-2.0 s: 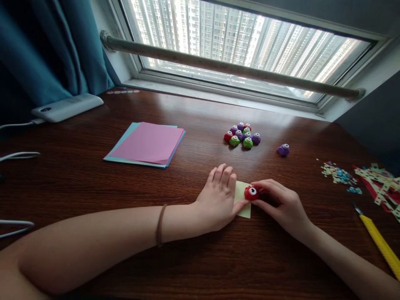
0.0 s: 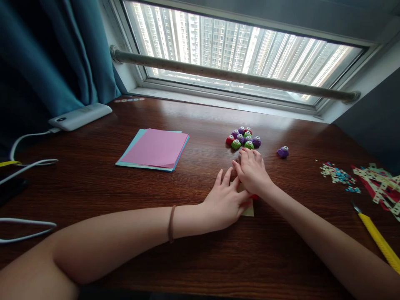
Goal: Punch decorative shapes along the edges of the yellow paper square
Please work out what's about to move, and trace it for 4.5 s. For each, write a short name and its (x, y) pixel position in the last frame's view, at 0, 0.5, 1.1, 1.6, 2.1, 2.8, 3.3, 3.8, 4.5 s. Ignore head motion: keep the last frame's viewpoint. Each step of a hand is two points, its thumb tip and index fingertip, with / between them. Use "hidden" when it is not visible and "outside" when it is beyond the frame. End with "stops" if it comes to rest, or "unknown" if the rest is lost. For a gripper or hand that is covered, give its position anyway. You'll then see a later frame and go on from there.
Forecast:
yellow paper square: (248, 208) (248, 209) (247, 204) (247, 201) stops
red craft punch: (254, 197) (253, 196) (255, 193) (256, 191) (257, 181) (274, 164) (258, 192) (258, 184) (285, 156)
left hand: (250, 204)/(254, 191) (250, 204)/(255, 190) (250, 202)/(259, 185) (251, 201)/(247, 178) (250, 201)/(246, 180) (251, 198)/(249, 180) (254, 193)/(254, 191) (249, 191)/(250, 192) (253, 191)/(250, 194)
right hand: (235, 162)/(240, 152) (233, 162)/(237, 155) (249, 162)/(244, 155) (256, 196)/(250, 176) (260, 184)/(258, 172) (282, 165)/(278, 158) (260, 195)/(255, 185) (263, 185)/(260, 177) (258, 189)/(254, 181)

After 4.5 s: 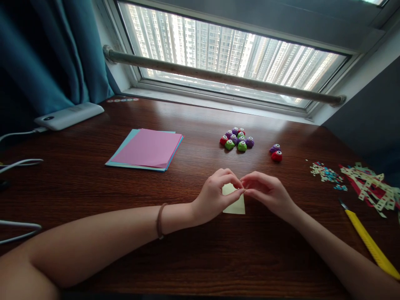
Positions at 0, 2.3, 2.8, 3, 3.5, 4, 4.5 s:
yellow paper square: (234, 199) (234, 199) (234, 199) (234, 199) (235, 200) (236, 194) (239, 193)
purple craft punch: (250, 142) (250, 142) (250, 142) (250, 142) (255, 143) (254, 183) (252, 187)
right hand: (248, 188)/(245, 180) (311, 158)/(312, 159) (295, 155)/(295, 154) (270, 154)/(268, 152) (252, 147)/(253, 141) (255, 190)/(254, 181) (252, 196)/(252, 186)

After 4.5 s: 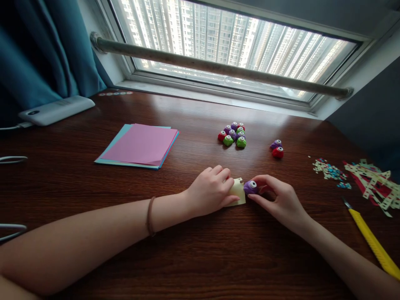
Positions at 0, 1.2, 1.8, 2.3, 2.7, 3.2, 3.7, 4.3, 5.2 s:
purple craft punch: (251, 187) (243, 189) (244, 189) (243, 190) (244, 189) (243, 192) (245, 191) (251, 172) (277, 155)
left hand: (238, 198)/(229, 187) (239, 198)/(237, 181) (239, 198)/(250, 177) (240, 198)/(253, 181) (241, 198)/(247, 184) (239, 200)/(244, 184) (240, 200)/(249, 182) (239, 200)/(236, 170) (235, 198)/(240, 176)
right hand: (252, 196)/(252, 184) (249, 194)/(245, 185) (249, 193)/(245, 185) (248, 194)/(249, 173) (236, 150)/(235, 143) (220, 154)/(228, 148) (237, 151)/(232, 148) (254, 176)/(253, 160) (243, 187)/(243, 188)

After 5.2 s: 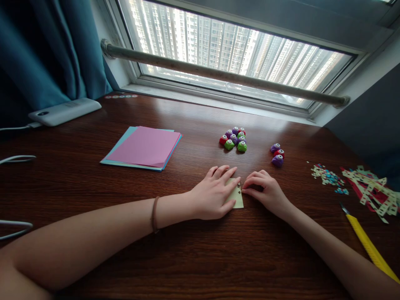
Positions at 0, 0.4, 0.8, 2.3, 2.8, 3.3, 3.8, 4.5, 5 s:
green craft punch: (241, 146) (241, 146) (241, 146) (254, 195) (252, 196) (248, 198) stops
right hand: (243, 190)/(243, 191) (290, 162)/(291, 163) (318, 155)/(317, 159) (255, 203)/(253, 187) (256, 203)/(252, 188) (253, 206)/(251, 190) (252, 206)/(248, 191) stops

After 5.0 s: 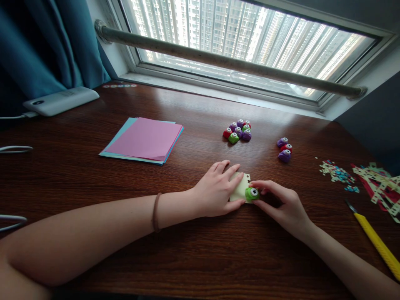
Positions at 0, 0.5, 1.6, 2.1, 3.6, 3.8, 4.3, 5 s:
yellow paper square: (240, 189) (240, 188) (238, 178) (238, 178) (244, 189) (244, 188) (244, 188) (241, 190)
green craft punch: (252, 194) (252, 195) (254, 198) (255, 198) (280, 160) stops
left hand: (245, 202)/(244, 176) (246, 201)/(246, 174) (252, 213)/(259, 189) (254, 212)/(256, 193) (242, 195)/(247, 176) (243, 195)/(247, 177) (243, 195)/(247, 176) (251, 215)/(240, 204)
right hand: (256, 201)/(252, 186) (259, 197)/(256, 182) (251, 184)/(246, 167) (250, 184)/(247, 168) (275, 165)/(285, 157) (257, 190)/(258, 188) (254, 195)/(256, 195) (349, 163)/(349, 167)

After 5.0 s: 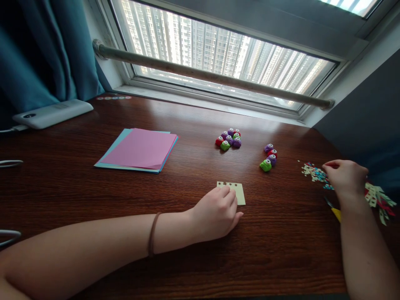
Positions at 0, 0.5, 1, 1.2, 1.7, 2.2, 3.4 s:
green craft punch: (225, 146) (225, 146) (225, 146) (228, 149) (251, 182) (249, 186) (243, 189)
left hand: (242, 216)/(232, 207) (234, 199)/(230, 191) stops
right hand: (324, 164)/(324, 168) (267, 159)/(265, 157) (229, 148)/(222, 143) (232, 153)/(230, 150) (252, 188)/(250, 179) (249, 192)/(249, 181) (249, 194)/(243, 179)

